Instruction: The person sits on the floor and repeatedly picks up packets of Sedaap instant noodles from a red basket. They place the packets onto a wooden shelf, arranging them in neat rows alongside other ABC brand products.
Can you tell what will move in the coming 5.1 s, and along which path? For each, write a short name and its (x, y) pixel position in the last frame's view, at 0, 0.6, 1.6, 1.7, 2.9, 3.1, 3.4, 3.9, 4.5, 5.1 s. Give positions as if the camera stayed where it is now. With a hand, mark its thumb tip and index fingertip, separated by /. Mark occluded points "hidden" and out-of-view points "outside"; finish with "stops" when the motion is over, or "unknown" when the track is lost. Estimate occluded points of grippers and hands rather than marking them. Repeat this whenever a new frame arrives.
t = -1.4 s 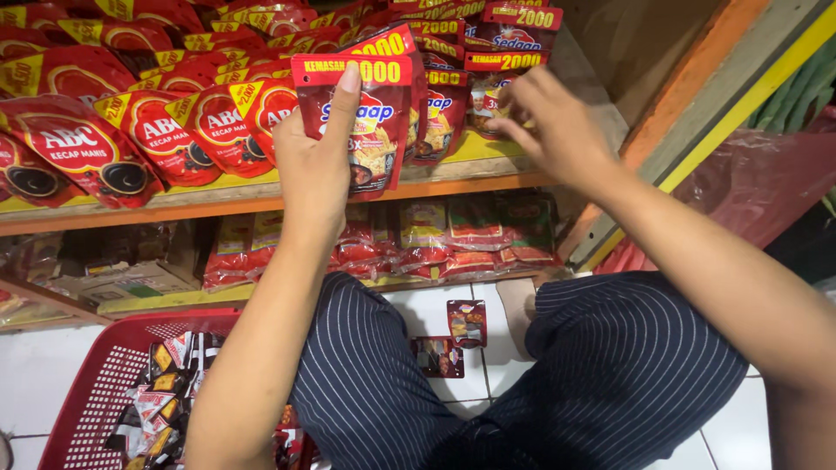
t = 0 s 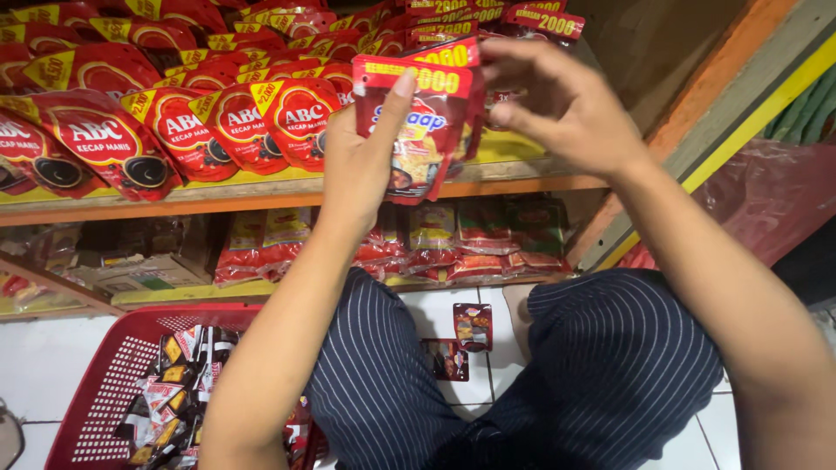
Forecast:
dark red Sedaap pouch: (411, 131) (423, 140) (377, 128) (380, 128) (386, 135) (385, 130) (431, 131) (513, 110) (497, 103) (482, 102)
dark red Sedaap pouch: (468, 98) (478, 123) (515, 109) (514, 109) (514, 94) (514, 94) (516, 95) hidden hidden hidden
left hand: (406, 85)/(419, 112) (431, 105)/(435, 101) (371, 88)/(385, 103) (373, 89)/(387, 102) (379, 94)/(392, 105) (380, 90)/(393, 108) (429, 94)/(439, 101) (460, 129)/(467, 103) (430, 156)/(443, 130) (419, 164)/(428, 125)
right hand: (498, 109)/(490, 55) (485, 114)/(486, 119) (542, 100)/(569, 78) (532, 104)/(570, 80) (504, 130)/(504, 84) (514, 130)/(512, 77) (504, 128)/(494, 68) (527, 104)/(555, 76) (483, 140)/(493, 111) (475, 149)/(485, 119)

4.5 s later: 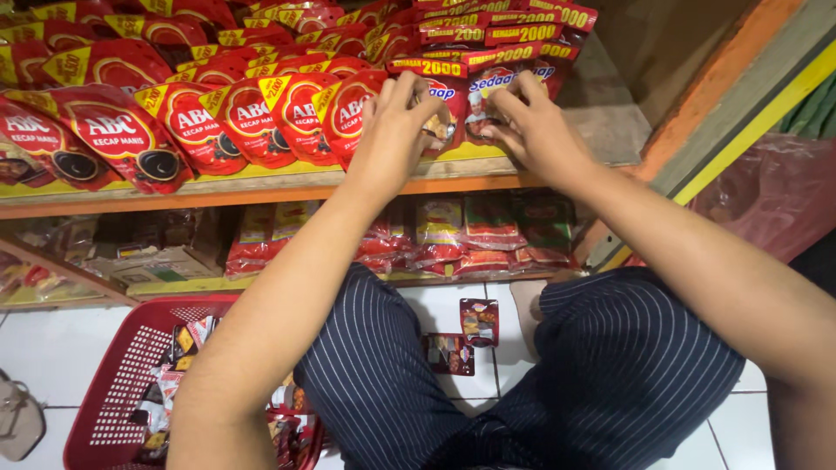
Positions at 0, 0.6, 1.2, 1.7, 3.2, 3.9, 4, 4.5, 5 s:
bunch of dark red Sedaap packets: hidden hidden hidden hidden (258, 453) outside outside (233, 441) (266, 367)
left hand: (430, 148)/(443, 122) (418, 156)/(427, 117) (362, 173)/(349, 131) (350, 174)/(344, 114) (146, 409)/(147, 392) (149, 430)/(149, 418) (154, 429)/(155, 418) (147, 427)/(149, 422) (284, 432)/(280, 427)
right hand: (483, 132)/(493, 103) (475, 140)/(484, 110) (385, 98)/(381, 68) (379, 86)/(383, 79) (262, 371)/(226, 370) outside/(222, 466) outside (260, 435)/(233, 425) (280, 364)/(255, 357)

